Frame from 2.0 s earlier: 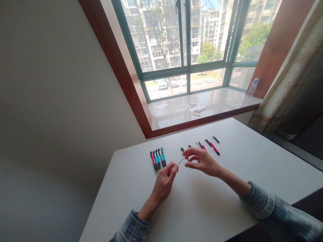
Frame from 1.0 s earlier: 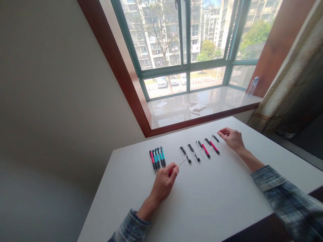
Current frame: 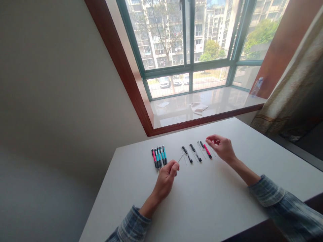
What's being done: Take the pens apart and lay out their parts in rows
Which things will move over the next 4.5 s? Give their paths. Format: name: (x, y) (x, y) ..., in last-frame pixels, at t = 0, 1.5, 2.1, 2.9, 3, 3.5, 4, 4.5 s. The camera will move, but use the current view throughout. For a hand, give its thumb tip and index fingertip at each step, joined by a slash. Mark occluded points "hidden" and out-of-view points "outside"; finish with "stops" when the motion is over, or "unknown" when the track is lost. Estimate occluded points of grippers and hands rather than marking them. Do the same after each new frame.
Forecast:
red pen barrel with black grip: hidden hidden (181, 172) (188, 173) (188, 172) (186, 159) (217, 137) (234, 143)
thin pen refill: (180, 159) hidden hidden hidden (224, 147) stops
left hand: (177, 164)/(178, 173) (184, 166)/(184, 175) (184, 166)/(186, 164) (182, 164)/(180, 166) (180, 163)/(178, 165) (181, 167)/(179, 165) (183, 166)/(181, 166) (186, 167)/(184, 168)
right hand: (207, 141)/(206, 141) (223, 145)/(222, 146) (223, 146)/(222, 148) (215, 148)/(214, 149) (203, 160)/(202, 156) (189, 159)/(187, 155) (222, 141)/(222, 141) (237, 147)/(237, 147)

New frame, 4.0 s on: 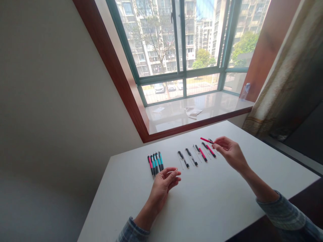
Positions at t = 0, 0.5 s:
red pen barrel with black grip: (208, 141) (226, 146)
right hand: (213, 145)/(214, 145) (228, 150)/(228, 150)

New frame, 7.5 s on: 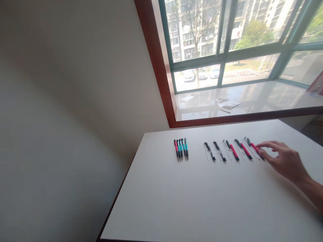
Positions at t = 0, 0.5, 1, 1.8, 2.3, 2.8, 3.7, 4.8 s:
red pen barrel with black clip: (176, 147) (176, 147) (176, 147) (171, 149) (188, 143) (195, 151) stops
black pen grip section: (178, 155) (178, 155) (178, 155) (176, 153) (195, 142) (202, 151) (199, 150) (200, 153)
small silver pen tip cone: (178, 159) (178, 159) (178, 159) (181, 155) (200, 140) (202, 143) (205, 148) (244, 137)
right hand: (259, 149)/(258, 147) (261, 147)/(259, 146) (228, 136)/(223, 136) (210, 142)/(207, 144) (203, 150)/(210, 154) (206, 144)/(214, 153) (207, 147)/(205, 148) (246, 138)/(245, 137)

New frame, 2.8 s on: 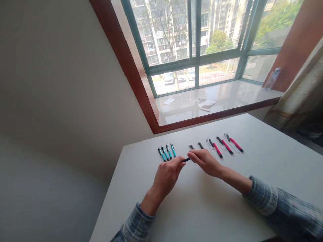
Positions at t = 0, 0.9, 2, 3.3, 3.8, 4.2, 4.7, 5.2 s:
red pen barrel with black clip: (179, 162) (179, 163) (179, 164) (177, 164) (178, 164) (176, 163) (185, 162) (187, 163)
small silver pen tip cone: (185, 152) (189, 158) (224, 137) (201, 156) (200, 171) stops
left hand: (185, 163)/(186, 164) (182, 164)/(183, 167) (183, 166)/(183, 169) (180, 165)/(182, 171) (181, 164)/(184, 170) (180, 165)/(183, 168) (189, 164)/(192, 161) (190, 163)/(192, 169)
right hand: (188, 154)/(198, 162) (189, 158)/(188, 159) (226, 137)/(225, 136) (204, 159)/(201, 157) (202, 172)/(199, 174) (186, 161)/(199, 160) (189, 153)/(202, 161) (190, 154)/(201, 164)

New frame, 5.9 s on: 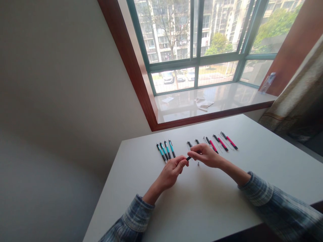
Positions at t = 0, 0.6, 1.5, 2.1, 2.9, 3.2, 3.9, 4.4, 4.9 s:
red pen barrel with black clip: (184, 161) (183, 162) (182, 160) (182, 158) (181, 160) (179, 162) (170, 162) (170, 163) (173, 166)
black pen grip section: (189, 158) (189, 158) (188, 156) (188, 153) (190, 152) (202, 137) (203, 153) (200, 170) (200, 170)
thin pen refill: hidden hidden hidden hidden (184, 157) (190, 149) (172, 148) (172, 146) (174, 147)
left hand: (187, 160)/(188, 168) (186, 161)/(185, 170) (185, 159)/(186, 166) (184, 158)/(185, 165) (183, 158)/(185, 166) (181, 159)/(184, 163) (170, 151)/(172, 155) (170, 152)/(171, 156) (173, 154)/(175, 157)
right hand: (187, 154)/(197, 162) (191, 162)/(188, 157) (190, 153)/(191, 154) (190, 154)/(187, 151) (193, 152)/(193, 149) (205, 135)/(206, 128) (202, 150)/(203, 145) (200, 164)/(200, 164) (199, 162)/(198, 158)

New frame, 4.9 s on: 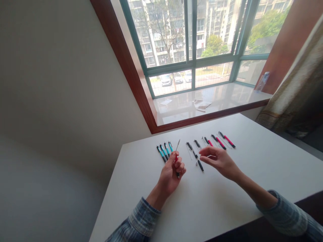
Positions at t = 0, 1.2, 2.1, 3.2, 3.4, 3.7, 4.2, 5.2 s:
red pen barrel with black clip: (177, 164) (177, 166) (178, 166) (179, 167) (182, 165) (181, 164) (181, 162) (190, 168)
thin pen refill: (177, 147) (183, 149) (183, 150) (186, 154) (196, 157) (206, 156) (200, 171) (199, 168)
left hand: (176, 152)/(178, 156) (179, 154)/(180, 158) (179, 154)/(180, 158) (182, 156)/(183, 161) (188, 161)/(190, 166) (187, 161)/(188, 163) (188, 161)/(189, 162) (188, 160)/(187, 159)
right hand: (201, 159)/(200, 156) (204, 167)/(202, 167) (200, 164)/(202, 166) (192, 162)/(191, 155) (193, 159)/(191, 159) (202, 161)/(201, 159) (202, 179)/(198, 178) (200, 182)/(199, 175)

